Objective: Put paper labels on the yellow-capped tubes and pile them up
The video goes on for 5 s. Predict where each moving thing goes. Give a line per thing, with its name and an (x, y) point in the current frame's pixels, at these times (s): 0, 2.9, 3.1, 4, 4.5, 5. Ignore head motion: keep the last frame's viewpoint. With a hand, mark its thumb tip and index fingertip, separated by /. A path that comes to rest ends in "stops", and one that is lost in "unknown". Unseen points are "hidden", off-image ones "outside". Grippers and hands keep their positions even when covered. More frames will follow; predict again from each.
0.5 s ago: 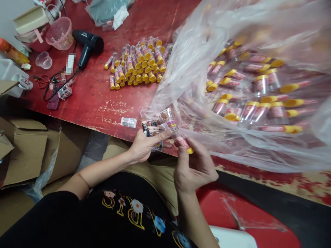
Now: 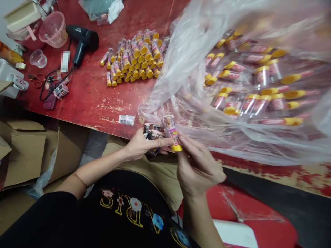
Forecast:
stack of printed labels: (154, 134) (135, 119) (136, 119) (144, 124) (140, 126) (149, 133)
yellow-capped tube: hidden (174, 123) (177, 124) (184, 138) (163, 131) (170, 129)
left hand: (180, 147)/(169, 138) (155, 112)/(143, 108) (158, 112)/(144, 109) (164, 115)/(152, 114) (158, 112)/(154, 115) (177, 134)/(164, 119)
right hand: (174, 147)/(181, 139) (158, 118)/(163, 118) (157, 118)/(163, 114) (189, 145)/(205, 137) (167, 144)/(171, 142) (172, 139)/(177, 136)

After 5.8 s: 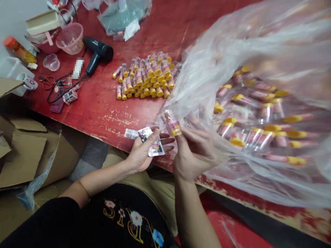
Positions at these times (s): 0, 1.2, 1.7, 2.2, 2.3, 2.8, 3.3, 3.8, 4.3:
stack of printed labels: (151, 140) (145, 130) (143, 135) (142, 136) (143, 136) (150, 141) (148, 140) (160, 150) (156, 148)
yellow-capped tube: hidden (236, 102) (185, 151) (190, 157) (185, 159) (190, 161) (183, 163) (185, 161) (178, 153)
left hand: (165, 128)/(159, 128) (163, 124)/(148, 124) (166, 135)/(151, 127) (163, 126)/(150, 127) (165, 127)/(152, 126) (177, 142)/(158, 132) (170, 134)/(155, 132) (190, 156)/(172, 132) (186, 154)/(170, 130)
right hand: (178, 129)/(180, 127) (211, 98)/(234, 102) (163, 139)/(167, 137) (181, 157)/(192, 143) (177, 164)/(189, 153) (174, 150)/(177, 154) (176, 166)/(180, 155) (181, 172)/(199, 161) (181, 165)/(188, 158)

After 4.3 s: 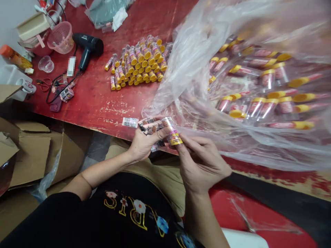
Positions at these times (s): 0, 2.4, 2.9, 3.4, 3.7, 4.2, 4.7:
stack of printed labels: (149, 129) (142, 126) (145, 128) (145, 124) (147, 125) (151, 125) (154, 127)
yellow-capped tube: hidden hidden (194, 133) (189, 139) (195, 148) (199, 146) (196, 151)
left hand: (176, 128)/(163, 111) (157, 113)/(149, 116) (169, 120)/(153, 119) (169, 114)/(155, 114) (171, 116)/(157, 112) (177, 122)/(164, 118) (180, 124)/(170, 119)

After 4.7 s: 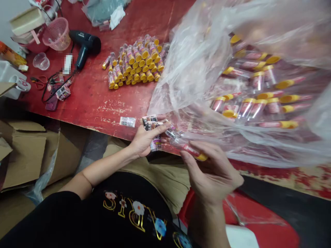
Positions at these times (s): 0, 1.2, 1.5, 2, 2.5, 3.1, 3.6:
stack of printed labels: (151, 126) (150, 128) (151, 130) (148, 129) (151, 132) (158, 137) (155, 138)
yellow-capped tube: (191, 149) (193, 151) (181, 159) (190, 148) (181, 145) (180, 138) (175, 136)
left hand: (176, 123)/(167, 118) (175, 127)/(166, 120) (177, 131)/(165, 119) (171, 121)/(159, 118) (175, 128)/(162, 130) (187, 141)/(173, 138) (177, 139)/(169, 139)
right hand: (180, 150)/(188, 144) (185, 153)/(193, 149) (184, 143)/(180, 140) (212, 142)/(194, 146) (179, 153)/(186, 137) (174, 154)/(193, 145) (177, 145)/(184, 138)

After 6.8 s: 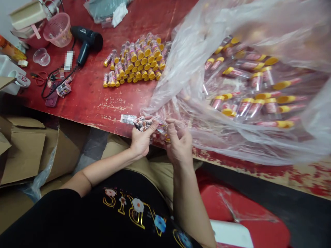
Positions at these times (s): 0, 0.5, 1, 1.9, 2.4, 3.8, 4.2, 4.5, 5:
stack of printed labels: (143, 124) (143, 127) (148, 129) (154, 136) (148, 136) (135, 115) (144, 121) (145, 121) (139, 119)
yellow-capped tube: (170, 137) (174, 140) (171, 142) (171, 135) (163, 132) (103, 79) stops
yellow-capped tube: hidden hidden hidden hidden hidden (212, 101) (177, 132) (181, 134) (184, 131)
left hand: (164, 119)/(153, 117) (165, 121)/(155, 121) (170, 127)/(161, 122) (179, 147)/(167, 140) (168, 137)/(162, 138) (142, 104)/(142, 101) (160, 115)/(150, 116) (162, 118)/(153, 118) (158, 113)/(148, 113)
right hand: (167, 124)/(163, 130) (168, 146)/(173, 140) (170, 152)/(175, 137) (172, 148)/(182, 141) (168, 143)/(172, 138) (182, 98)/(188, 99) (166, 120)/(165, 124) (169, 121)/(167, 128) (182, 125)/(174, 126)

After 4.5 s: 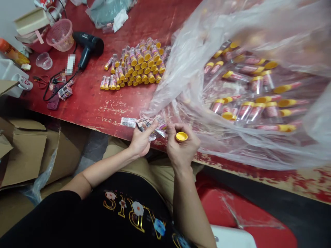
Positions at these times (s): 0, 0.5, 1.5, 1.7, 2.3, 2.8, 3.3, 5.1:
stack of printed labels: (145, 125) (139, 122) (146, 127) (146, 128) (149, 127) (151, 130) (140, 129) (141, 117)
yellow-capped tube: (181, 138) (184, 135) (207, 149) (199, 146) (198, 148) (173, 141) (156, 131) hidden
left hand: (162, 121)/(153, 121) (158, 117)/(148, 116) (165, 125)/(158, 123) (165, 126)/(158, 122) (168, 127)/(162, 120) (175, 139)/(165, 121) (161, 137)/(153, 118) (159, 110)/(148, 111)
right hand: (169, 125)/(167, 131) (181, 129)/(175, 130) (209, 151)/(220, 142) (195, 148)/(216, 142) (192, 151)/(208, 143) (174, 155)/(184, 141) (161, 140)/(162, 133) (180, 94)/(188, 92)

